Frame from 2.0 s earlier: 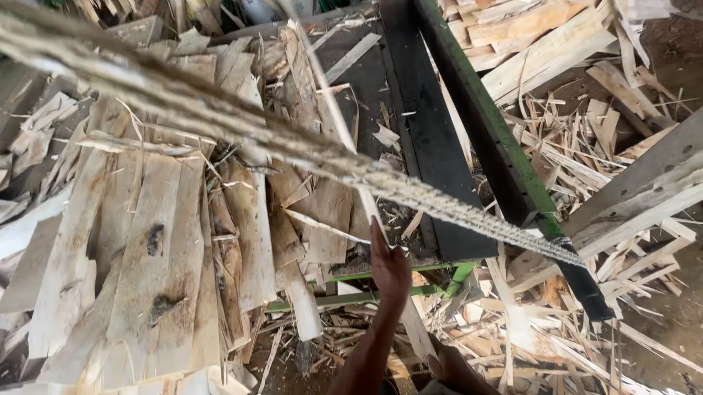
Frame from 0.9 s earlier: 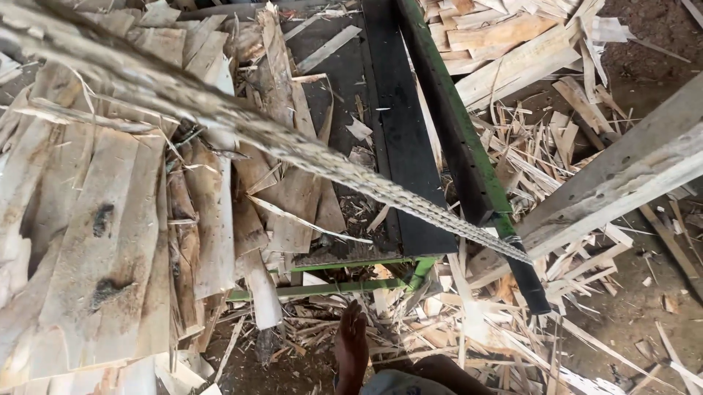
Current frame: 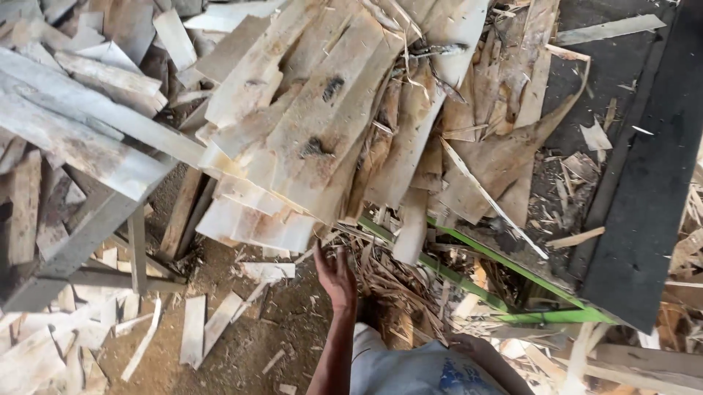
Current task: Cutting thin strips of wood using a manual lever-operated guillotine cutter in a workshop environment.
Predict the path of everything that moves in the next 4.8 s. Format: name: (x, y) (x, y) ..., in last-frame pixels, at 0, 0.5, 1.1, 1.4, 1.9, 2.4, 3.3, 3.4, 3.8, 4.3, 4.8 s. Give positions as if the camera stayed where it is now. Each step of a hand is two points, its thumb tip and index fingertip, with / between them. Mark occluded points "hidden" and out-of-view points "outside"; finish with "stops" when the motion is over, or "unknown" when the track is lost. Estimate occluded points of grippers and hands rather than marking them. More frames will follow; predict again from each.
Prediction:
wide veneer sheet with looped knot: hidden hidden hidden hidden hidden hidden (393, 215) (395, 213) (402, 200) (397, 194) (490, 176)
narrow forked veneer piece: hidden hidden hidden hidden hidden hidden (564, 67) (569, 78) (524, 103) (500, 98) hidden
pale veneer strip with bark end: hidden hidden hidden hidden hidden hidden (428, 150) (426, 170) (417, 163) (416, 155) (494, 127)
left hand: (341, 246)/(321, 236) (300, 209)/(278, 201) (393, 151)/(373, 123) (400, 166)/(371, 130) (387, 170)/(362, 134) (369, 166)/(367, 144) (372, 160)/(372, 142) (370, 163)/(368, 145) (391, 197)/(380, 164) (397, 218)/(397, 208) (422, 200)/(409, 172)
right hand: (455, 345)/(447, 333) (446, 258)/(461, 241) (505, 235)/(511, 228) (459, 154)/(481, 123) (448, 95)/(456, 78) (449, 96)/(448, 99) (521, 161)/(523, 163) (527, 178)/(528, 177) (494, 173)/(492, 181) (472, 157)/(471, 157) (631, 133)/(626, 134)

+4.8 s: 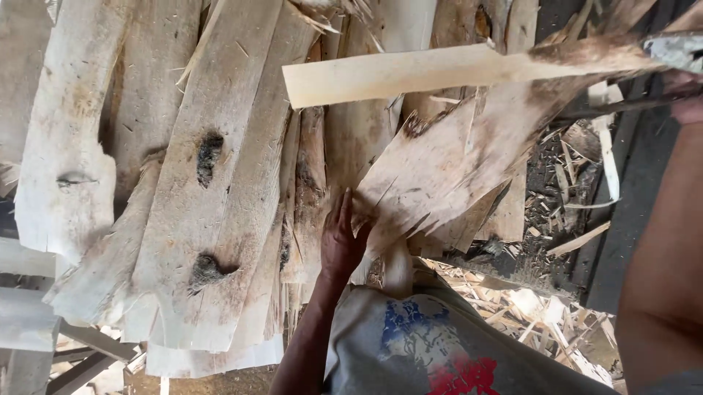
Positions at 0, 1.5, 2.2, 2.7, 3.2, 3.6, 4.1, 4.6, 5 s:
wide veneer sheet with looped knot: (456, 159) (343, 252) (305, 274) (347, 166) (383, 187) (386, 212) (399, 228) (387, 232) (410, 226)
narrow forked veneer piece: hidden (648, 133) (576, 90) (436, 95) hidden hidden hidden hidden hidden
pale veneer strip with bark end: (450, 68) (408, 167) (424, 200) (623, 389) outside (561, 392) hidden hidden hidden
left hand: (373, 221)/(346, 188) (236, 272)/(229, 256) (186, 314)/(174, 303) (220, 169)/(214, 165) (379, 194)/(377, 132) (412, 205)/(411, 174) (418, 215)/(417, 187) (407, 223)/(398, 197) (429, 219)/(430, 193)
right hand: (653, 41)/(643, 44) (532, 299)/(521, 275) (552, 167)/(579, 160) (556, 177)/(561, 162) (503, 208)/(502, 193) (570, 200)/(588, 161) (572, 271)/(581, 266) (601, 295)/(600, 294) (609, 304)/(610, 303)

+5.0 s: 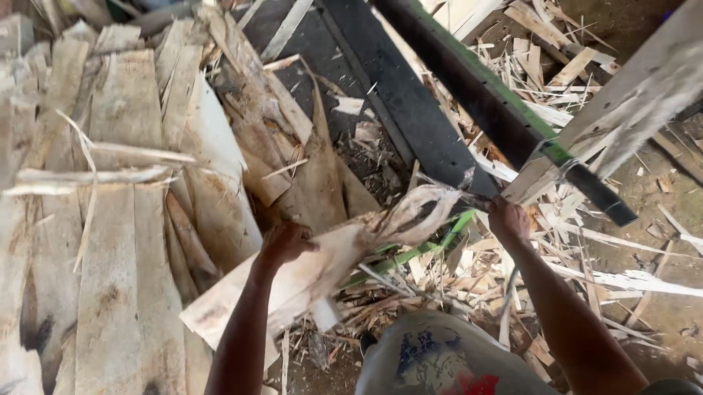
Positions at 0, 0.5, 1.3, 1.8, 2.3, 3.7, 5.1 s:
green cutter lever with blade: (481, 90) (481, 90) (484, 97) (474, 93) (463, 111) (483, 103) (478, 115)
wide veneer sheet with looped knot: (313, 263) (370, 230) (376, 225) (362, 219) (364, 220) (299, 232) (285, 248)
narrow forked veneer piece: hidden hidden hidden (364, 176) (364, 176) (364, 176) (406, 180)
left hand: (318, 249)/(309, 233) (347, 226)/(341, 225) (370, 210)/(364, 212) (372, 196)/(368, 196) (373, 202)/(368, 199) (260, 232)/(252, 235) (380, 216)/(374, 199)
right hand: (488, 203)/(492, 202) (501, 198)/(494, 199) (556, 219)/(546, 202) (553, 218)/(546, 200) (542, 234)/(539, 213) (571, 199)/(553, 194) (545, 242)/(546, 225)

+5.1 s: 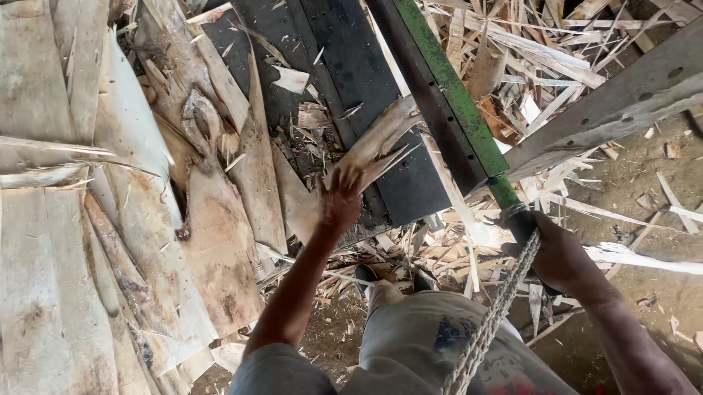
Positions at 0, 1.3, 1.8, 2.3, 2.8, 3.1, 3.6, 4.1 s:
narrow forked veneer piece: (368, 154) (349, 184) (388, 153) (397, 139) (393, 133) (387, 123) (372, 130) (351, 106)
left hand: (344, 184)/(338, 165) (343, 204)/(322, 173) (387, 165)/(376, 156) (396, 151)/(368, 120) (385, 147)/(363, 116) (382, 143)/(360, 114) (373, 149)/(346, 123) (376, 152)/(354, 131)
right hand: (505, 245)/(513, 222) (499, 245)/(501, 222) (510, 236)/(520, 219) (507, 239)/(517, 211) (497, 241)/(506, 221) (511, 234)/(514, 209) (489, 236)/(500, 220) (491, 246)/(502, 225)

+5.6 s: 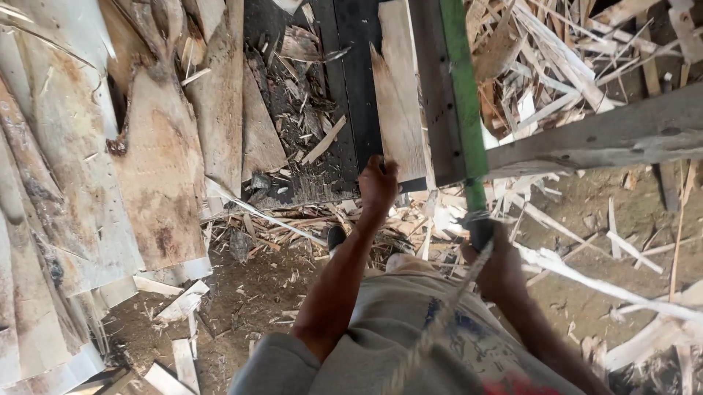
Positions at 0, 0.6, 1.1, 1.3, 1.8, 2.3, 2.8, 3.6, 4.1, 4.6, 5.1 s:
green cutter lever with blade: (453, 88) (434, 88) (440, 92) (446, 91) (443, 78) (468, 75) (439, 77) (439, 1) (451, 18) (446, 58) (454, 75)
wide veneer sheet with looped knot: (160, 165) (160, 165) (160, 165) (160, 165) (160, 165) (160, 165) (160, 165) (160, 165) (79, 176) (62, 204) (185, 195)
narrow forked veneer piece: (399, 97) (388, 101) (368, 95) (355, 128) (353, 134) (372, 119) (347, 106) hidden hidden hidden hidden
left hand: (397, 164)/(391, 164) (392, 170)/(384, 169) (369, 187)/(366, 189) (333, 193)/(331, 190) (290, 133)/(297, 135) (309, 106)/(306, 75) (307, 125)/(303, 120) (207, 196)/(178, 200) (159, 218)/(123, 242) (130, 239)/(131, 228) (129, 236)/(132, 228)
right hand: (463, 246)/(481, 227) (444, 240)/(457, 226) (450, 242)/(462, 229) (452, 242)/(465, 230) (460, 242)/(475, 225) (484, 256)/(498, 226) (448, 244)/(464, 228) (472, 205)/(477, 189) (466, 228)/(477, 221) (461, 247)/(477, 232) (465, 258)/(482, 240)

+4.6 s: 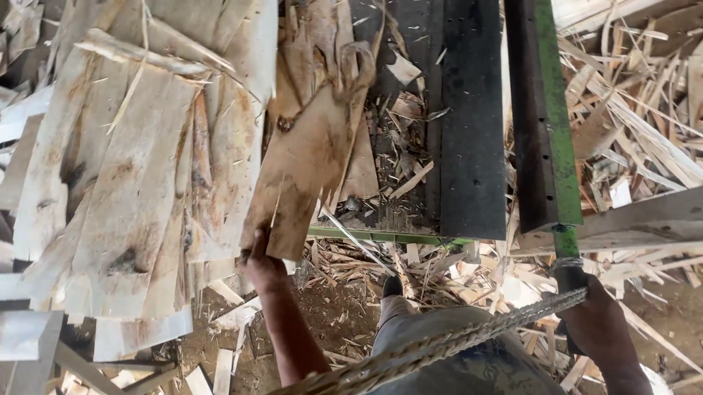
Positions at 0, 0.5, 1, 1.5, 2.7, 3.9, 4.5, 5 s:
green cutter lever with blade: (544, 118) (552, 131) (546, 138) (612, 120) (550, 133) (530, 130) (534, 136) (534, 149)
wide veneer sheet with looped knot: (302, 162) (343, 182) (419, 168) (449, 156) (480, 156) (435, 137) (484, 151) (480, 149)
left hand: (258, 231)/(259, 223) (257, 229)/(259, 224) (344, 161)/(342, 159) (377, 145)/(361, 153) (469, 204)/(459, 207) (445, 184)/(440, 173) (468, 190)/(456, 163) (464, 183)/(451, 159)
right hand: (551, 295)/(569, 284) (556, 304)/(576, 291) (546, 300)/(570, 279) (689, 338)/(654, 245) (569, 293)/(575, 273) (534, 297)/(548, 283) (532, 296)/(547, 284) (541, 303)/(551, 283)

